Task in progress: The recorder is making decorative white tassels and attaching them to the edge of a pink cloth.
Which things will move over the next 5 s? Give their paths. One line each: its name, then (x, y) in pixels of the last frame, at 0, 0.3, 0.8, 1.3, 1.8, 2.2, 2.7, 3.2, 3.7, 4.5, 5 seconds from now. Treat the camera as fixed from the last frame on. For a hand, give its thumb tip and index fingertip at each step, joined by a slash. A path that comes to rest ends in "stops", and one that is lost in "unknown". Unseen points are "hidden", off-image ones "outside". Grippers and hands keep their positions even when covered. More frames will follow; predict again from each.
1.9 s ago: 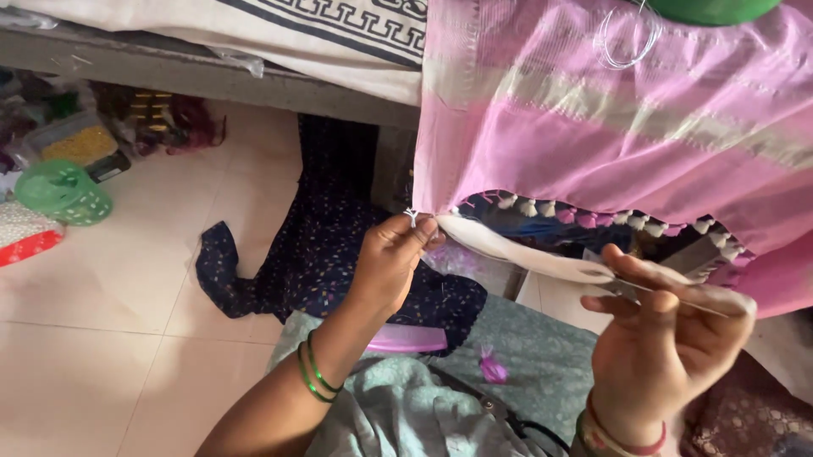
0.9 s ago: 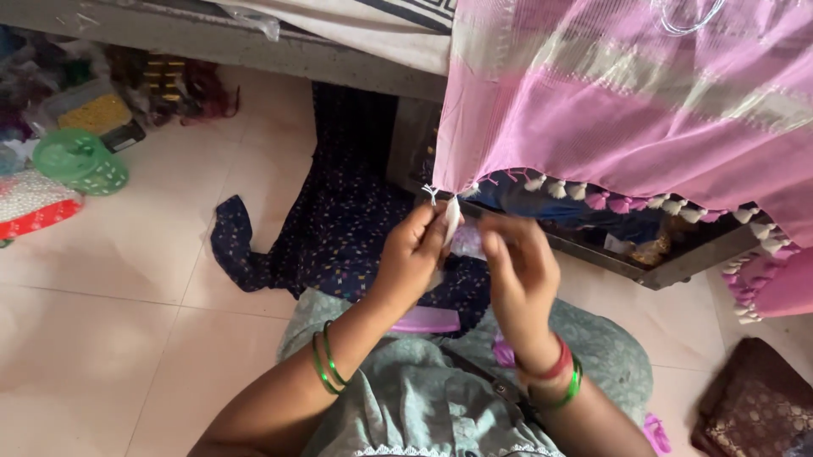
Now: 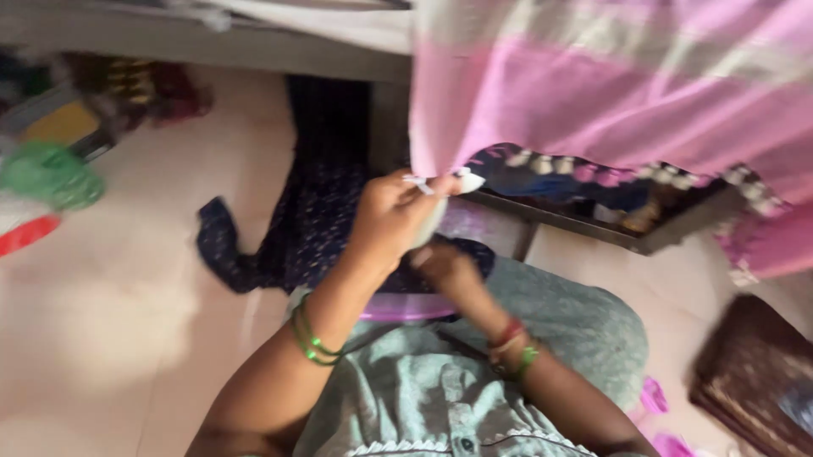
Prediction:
white thread tassel: (431, 221) (435, 210) (403, 217) (417, 215) (418, 227) (417, 203) (412, 223) (425, 238) (433, 221) (426, 235) (440, 218)
pink comb: (406, 306) (372, 307) (383, 302) (523, 236) (514, 194) (504, 217) (486, 273) (402, 325) stops
pink cloth with tassels: (610, 89) (615, 92) (610, 73) (608, 73) (592, 77) (597, 68) (579, 79) (599, 77) (594, 82) (611, 74) (614, 69)
left hand: (445, 186)/(451, 189) (439, 182)/(445, 184) (422, 174)/(431, 183) (431, 174)/(438, 185) (430, 177)/(434, 187) (431, 174)/(435, 183) (430, 180)/(436, 191) (429, 222)/(428, 219) (436, 189)/(448, 194) (436, 194)/(438, 182) (430, 197)/(432, 199)
right hand: (428, 259)/(417, 256) (388, 320)/(383, 299) (402, 308)/(382, 291) (477, 237)/(460, 235) (471, 211)/(453, 195) (472, 224)/(445, 215) (449, 301)/(438, 302) (430, 193)/(423, 192) (449, 207)/(433, 227) (444, 200)/(427, 193) (627, 122)/(607, 123)

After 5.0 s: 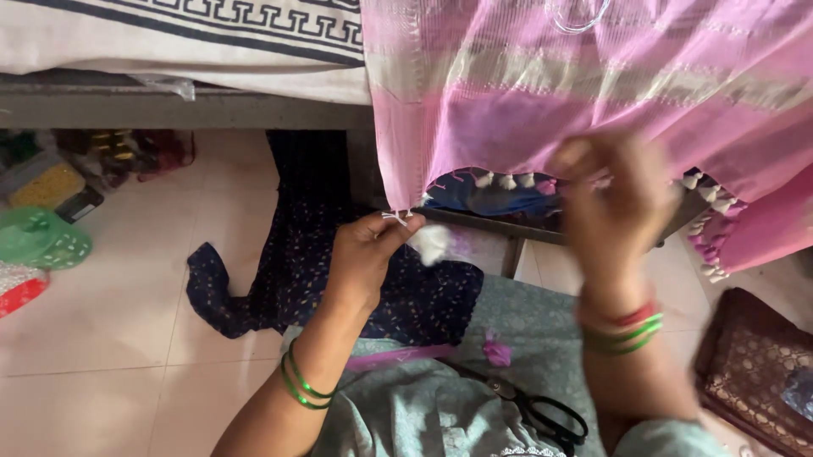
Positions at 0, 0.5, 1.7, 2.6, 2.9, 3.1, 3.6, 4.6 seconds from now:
white thread tassel: (428, 241) (417, 247) (433, 239) (426, 262) (415, 261) (420, 239) (415, 241) (390, 233)
thin white thread: (581, 15) (584, 18) (483, 181) (438, 252) (423, 276) (422, 270) (431, 266) hidden
pink cloth with tassels: (578, 89) (566, 92) (581, 108) (519, 137) (502, 142) (497, 145) (504, 135) (525, 140)
left hand: (417, 221)/(419, 223) (419, 218)/(422, 217) (424, 212)/(436, 216) (421, 214)/(436, 218) (416, 211)/(432, 216) (415, 211)/(430, 213) (418, 216)/(425, 216) (401, 208)/(400, 196)
right hand: (591, 139)/(572, 142) outside/(661, 20) (449, 268)/(441, 264) (424, 281)/(410, 246) (427, 287)/(409, 250) (441, 291)/(435, 245) (464, 286)/(442, 252) (411, 175)/(411, 172)

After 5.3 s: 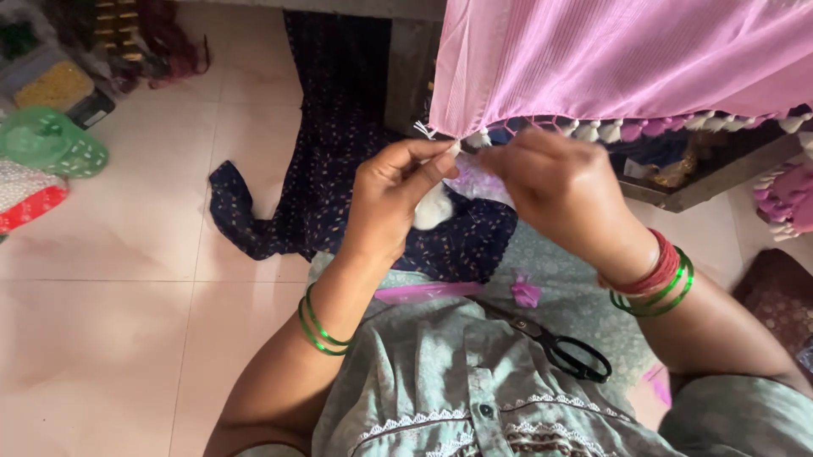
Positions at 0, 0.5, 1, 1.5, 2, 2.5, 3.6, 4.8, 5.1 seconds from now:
white thread tassel: (433, 201) (438, 185) (434, 194) (410, 178) (425, 160) (450, 197) (451, 184) (454, 184) (463, 193)
thin white thread: (467, 152) (454, 155) (439, 158) (424, 162) (468, 153) (445, 150) (446, 145) (451, 156) (456, 157)
left hand: (449, 162)/(452, 148) (438, 156)/(441, 149) (440, 159)/(447, 148) (444, 162)/(439, 154) (447, 148)/(446, 148) (450, 160)/(439, 155) (452, 163)/(442, 163) (450, 162)/(447, 157) (456, 171)/(453, 163)
right hand: (503, 158)/(489, 153) (445, 120)/(442, 119) (467, 159)/(465, 147) (462, 151)/(434, 137) (483, 122)/(478, 85) (464, 142)/(457, 144) (456, 144)/(460, 142) (478, 154)/(470, 142) (476, 160)/(477, 148)

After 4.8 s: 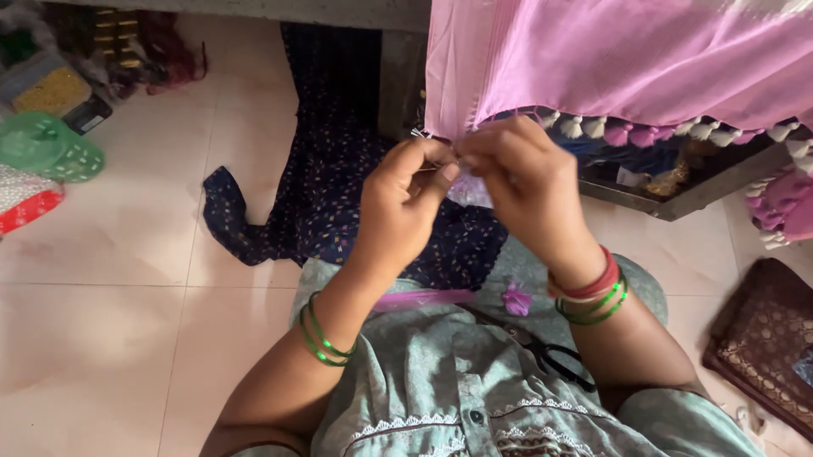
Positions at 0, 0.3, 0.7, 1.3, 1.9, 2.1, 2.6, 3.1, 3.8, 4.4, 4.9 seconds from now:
white thread tassel: (453, 184) (462, 193) (459, 176) (470, 181) (454, 187) (454, 187) (454, 187) (451, 182) (440, 196) (450, 184) (449, 199)
thin white thread: (451, 159) (456, 159) (459, 158) (459, 170) (463, 160) (464, 157) (452, 154) (462, 155) (440, 147) (452, 158) (494, 158)
left hand: (450, 165)/(447, 160) (456, 173)/(453, 165) (458, 174)/(454, 167) (452, 187)/(452, 184) (447, 163)/(461, 142) (432, 165)/(445, 147) (435, 147)/(426, 149) (441, 152)/(431, 157) (439, 161)/(440, 155) (440, 173)/(430, 164) (450, 177)/(441, 172)
right hand: (477, 156)/(469, 144) (475, 162)/(476, 150) (483, 167)/(473, 158) (494, 146)/(479, 142) (468, 174)/(470, 164) (479, 165)/(479, 158) (492, 169)/(463, 155) (488, 154)/(483, 150) (460, 159)/(456, 119) (470, 160)/(462, 150) (537, 140)/(539, 141)

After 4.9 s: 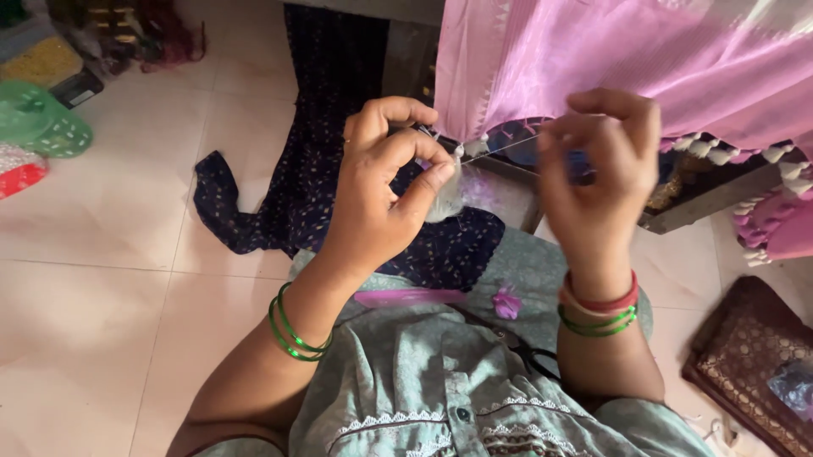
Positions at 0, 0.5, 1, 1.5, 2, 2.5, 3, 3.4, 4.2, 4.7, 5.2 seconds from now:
white thread tassel: (447, 190) (447, 190) (447, 190) (447, 190) (447, 190) (419, 159) (426, 149) (424, 137) (429, 132) (428, 126) (429, 109)
black-handled scissors: (521, 347) (521, 347) (521, 347) (521, 347) (537, 338) (576, 301) (514, 229) (557, 238) (521, 161) (509, 161) (545, 208)
thin white thread: (495, 151) (479, 159) (464, 160) (458, 186) (445, 177) (431, 167) (415, 156) hidden hidden hidden hidden
left hand: (449, 169)/(441, 163) (446, 159)/(433, 154) (433, 146)/(423, 149) (417, 151)/(413, 148) (431, 142)/(423, 141) (415, 122)/(408, 126) (413, 138)/(409, 142) (438, 101)/(446, 99) (431, 143)/(435, 134) (432, 143)/(434, 135) (433, 170)/(434, 165)
right hand: (539, 135)/(542, 136) (503, 161)/(512, 151) (491, 169)/(505, 176) (512, 233)/(511, 229) (560, 386)/(555, 353) (579, 361)/(581, 340) (539, 295)/(538, 288) (573, 293)/(573, 281) (538, 223)/(576, 178) (553, 208)/(561, 188) (569, 269)/(575, 231)

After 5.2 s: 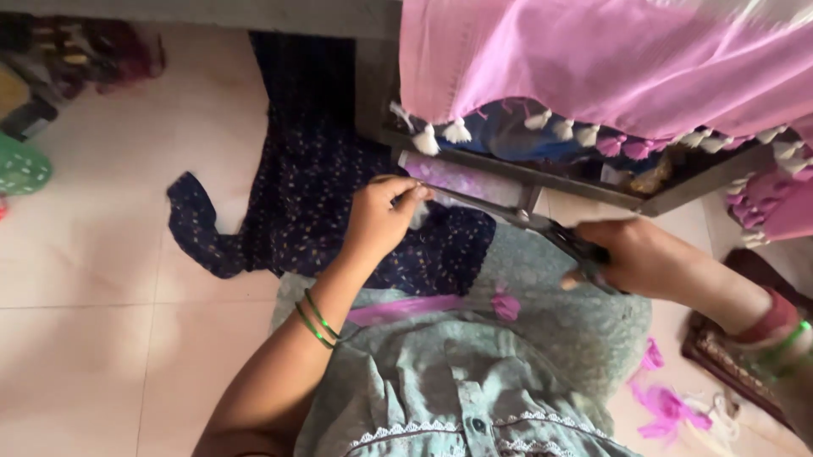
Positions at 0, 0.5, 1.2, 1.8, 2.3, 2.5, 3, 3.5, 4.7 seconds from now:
black-handled scissors: (536, 223) (524, 363) stops
white thread bundle: (419, 213) (495, 198) (466, 207) (520, 237) (501, 261) (522, 261) (572, 281) (517, 273) (437, 191)
pink cloth with tassels: (610, 63) (610, 63) (610, 63) (610, 63) (610, 63) (610, 63) (610, 63) (610, 63) (577, 78)
left hand: (422, 191)/(423, 186) (487, 170)/(498, 179) (462, 206)/(452, 192) (498, 260)/(490, 258) (527, 292)/(537, 230) (509, 287)/(491, 280) (423, 155)/(390, 94) (363, 119)/(398, 146) (417, 189)/(419, 188)
right hand: (564, 283)/(568, 244) (556, 315)/(544, 285) (544, 219)/(544, 221) (592, 206)/(597, 208) (511, 261)/(519, 253) (584, 230)/(583, 228) (609, 247)/(617, 244) (546, 240)/(555, 236) (461, 175)/(438, 170)

